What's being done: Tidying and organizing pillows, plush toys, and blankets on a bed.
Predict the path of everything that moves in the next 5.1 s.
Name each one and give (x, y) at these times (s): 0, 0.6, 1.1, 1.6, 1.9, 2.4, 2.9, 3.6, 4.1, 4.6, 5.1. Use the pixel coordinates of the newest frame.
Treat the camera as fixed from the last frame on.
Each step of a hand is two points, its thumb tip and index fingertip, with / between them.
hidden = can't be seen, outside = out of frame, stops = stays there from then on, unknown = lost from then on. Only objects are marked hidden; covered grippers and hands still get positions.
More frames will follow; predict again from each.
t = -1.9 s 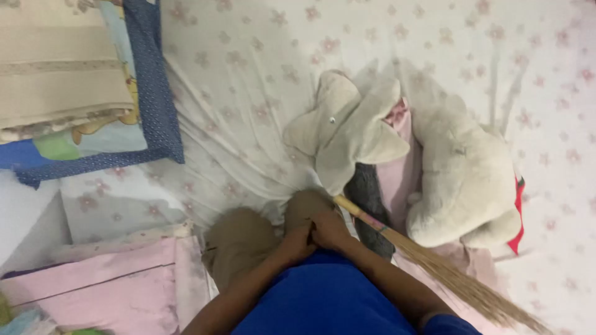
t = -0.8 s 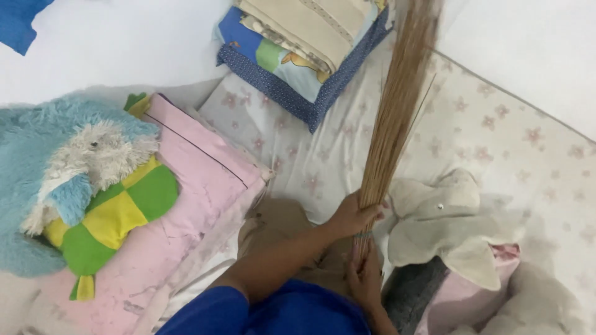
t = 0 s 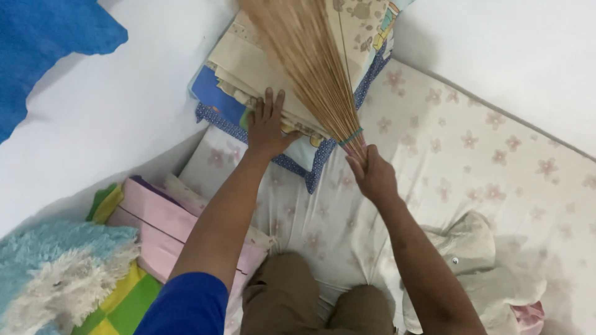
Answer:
brown stick broom: (317, 74) (404, 75) (370, 90) (438, 187) (384, 230) (370, 261) (385, 293) (393, 309) (393, 309) (393, 309) (448, 319)
cream teddy bear with red hat and scarf: outside outside outside outside outside outside outside (563, 281) (414, 238) (367, 198) (351, 203)
left hand: (301, 134)/(280, 91) (298, 136)/(281, 94) (293, 139)/(276, 98) (284, 151)/(267, 115) (344, 265)/(332, 238) (318, 294)/(324, 278) outside/(328, 318) (367, 241)/(411, 236) (276, 222)/(301, 205) (305, 192)/(288, 184) (315, 209)/(279, 182)
right hand: (349, 159)/(365, 154) (386, 153)/(394, 169) (374, 164)/(380, 176) (402, 226)/(391, 239) (349, 289)/(345, 289) outside outside outside (448, 321)/(415, 303) (352, 278)/(341, 286) (396, 311)/(395, 306)

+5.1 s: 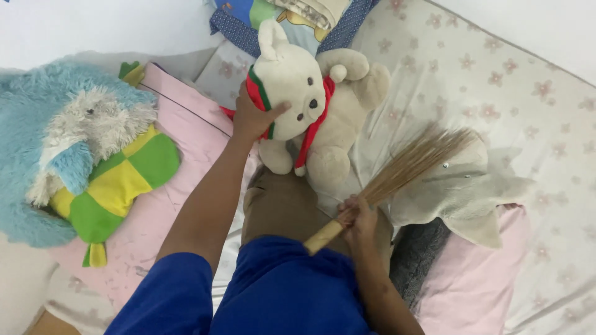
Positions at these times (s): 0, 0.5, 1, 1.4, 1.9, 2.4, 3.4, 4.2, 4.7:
brown stick broom: (391, 184) (479, 138) (456, 134) (373, 145) (396, 158) (470, 141) (381, 175) (414, 206) (413, 207)
cream teddy bear with red hat and scarf: (317, 110) (333, 138) (328, 142) (311, 140) (308, 140) (315, 133) (326, 133) (359, 137) (353, 152)
left hand: (280, 100)/(247, 78) (317, 106)/(287, 89) (300, 122)/(270, 99) (254, 131)/(241, 114) (242, 138)/(225, 128) (272, 114)/(235, 99) (310, 129)/(268, 103) (354, 163)/(388, 158) (380, 153)/(367, 130)
right hand: (353, 199)/(353, 197) (421, 226)/(425, 209) (390, 218)/(392, 208) (383, 216)/(388, 204) (391, 223)/(397, 223) (411, 231)/(406, 224) (393, 231)/(395, 229) (410, 248)/(388, 261) (406, 251)/(386, 266)

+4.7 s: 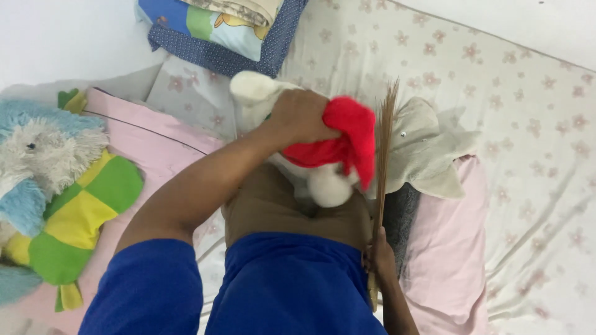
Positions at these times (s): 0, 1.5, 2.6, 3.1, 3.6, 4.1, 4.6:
brown stick broom: (381, 186) (329, 158) (470, 172) (364, 167) (363, 167) (377, 128) (363, 162)
cream teddy bear with red hat and scarf: (303, 140) (293, 105) (319, 150) (292, 127) (283, 114) (282, 105) (279, 111)
left hand: (337, 137)/(320, 117) (232, 88)/(234, 82) (295, 164)/(271, 128) (253, 120)/(226, 116) (223, 146)/(231, 144) (264, 126)/(261, 130) (239, 131)/(268, 127)
right hand: (383, 230)/(367, 248) (358, 225)/(364, 233) (391, 220)/(391, 227) (373, 225)/(377, 229) (362, 222)/(368, 229) (357, 207)/(370, 201) (362, 220)/(370, 223)

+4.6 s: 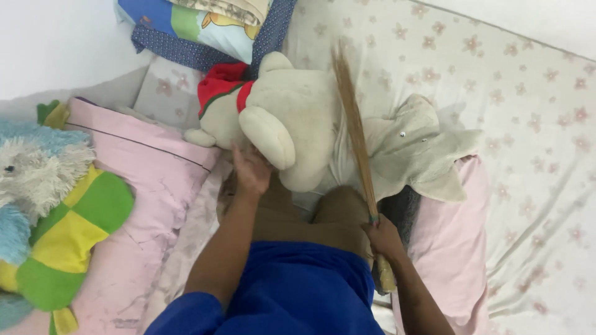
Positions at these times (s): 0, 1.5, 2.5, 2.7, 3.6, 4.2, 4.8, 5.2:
brown stick broom: (362, 163) (461, 125) (373, 169) (377, 165) (352, 149) (310, 146) (314, 160) (414, 183)
cream teddy bear with red hat and scarf: (275, 116) (271, 104) (293, 144) (294, 140) (248, 102) (254, 100) (251, 108) (251, 112)
left hand: (234, 139)/(263, 132) (283, 114)/(291, 120) (221, 151)/(214, 146) (216, 141)/(214, 130) (182, 66)/(164, 57) (225, 108)/(195, 74) (214, 103)/(198, 108) (244, 165)/(202, 150)
right hand: (364, 223)/(371, 225) (378, 197)/(384, 201) (365, 229)/(373, 237) (365, 228)/(373, 237) (364, 232)/(364, 215) (338, 219)/(349, 216) (346, 219)/(349, 217) (389, 233)/(406, 244)

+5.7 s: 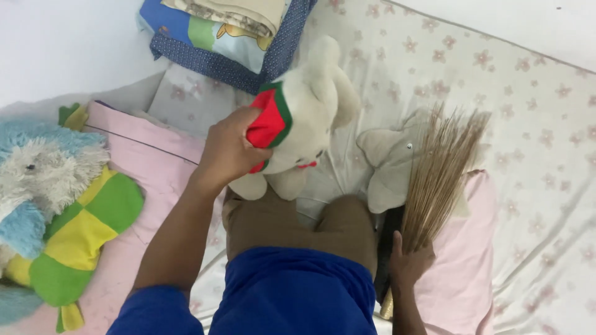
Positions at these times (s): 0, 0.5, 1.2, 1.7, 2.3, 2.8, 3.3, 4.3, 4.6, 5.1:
brown stick broom: (426, 209) (444, 187) (444, 187) (444, 187) (444, 187) (444, 187) (444, 187) (424, 223) (448, 233) (485, 281)
cream teddy bear with red hat and scarf: (298, 126) (354, 90) (322, 30) outside outside outside (307, 46) stops
left hand: (269, 150)/(264, 115) (317, 146)/(336, 108) (313, 71)/(320, 54) (268, 20)/outside (272, 28)/outside (275, 39)/(239, 10) (275, 38)/(236, 9) (277, 225)/(276, 221) (273, 231)/(272, 225) (276, 230)/(273, 223)
right hand: (395, 235)/(427, 234) (341, 163)/(355, 147) (362, 119)/(372, 104) (416, 33)/(431, 19) outside (328, 37)/(339, 50) (312, 149)/(327, 129) (375, 262)/(413, 270) (420, 273)/(425, 277) (442, 291)/(469, 306)

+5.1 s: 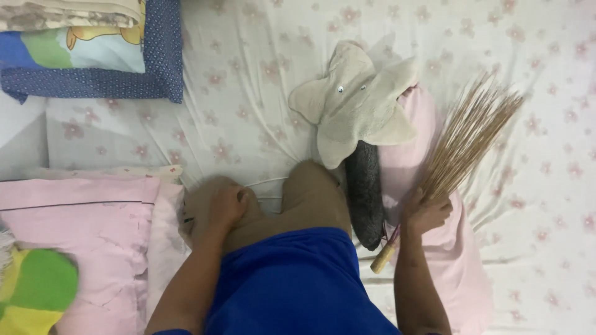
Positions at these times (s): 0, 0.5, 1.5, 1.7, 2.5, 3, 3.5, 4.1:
brown stick broom: (445, 169) (433, 167) (433, 167) (436, 177) (491, 190) (345, 109) (309, 140) (312, 142)
gray star-shaped plush: (356, 105) (343, 96) (242, 154) (242, 160) (224, 142) (226, 152) (224, 151) (196, 124)
left hand: (247, 197)/(243, 191) (245, 193)/(241, 189) (218, 158)/(229, 152) (206, 166)/(223, 161) (178, 164)/(205, 146) (178, 174)/(203, 155) (170, 165)/(196, 146) (107, 155)/(155, 114)
right hand: (413, 191)/(438, 195) (363, 109)/(366, 100) (395, 212)/(432, 218) (391, 229)/(417, 229) (412, 200)/(418, 195) (350, 193)/(357, 183) (345, 209)/(349, 200) (330, 183)/(338, 189)

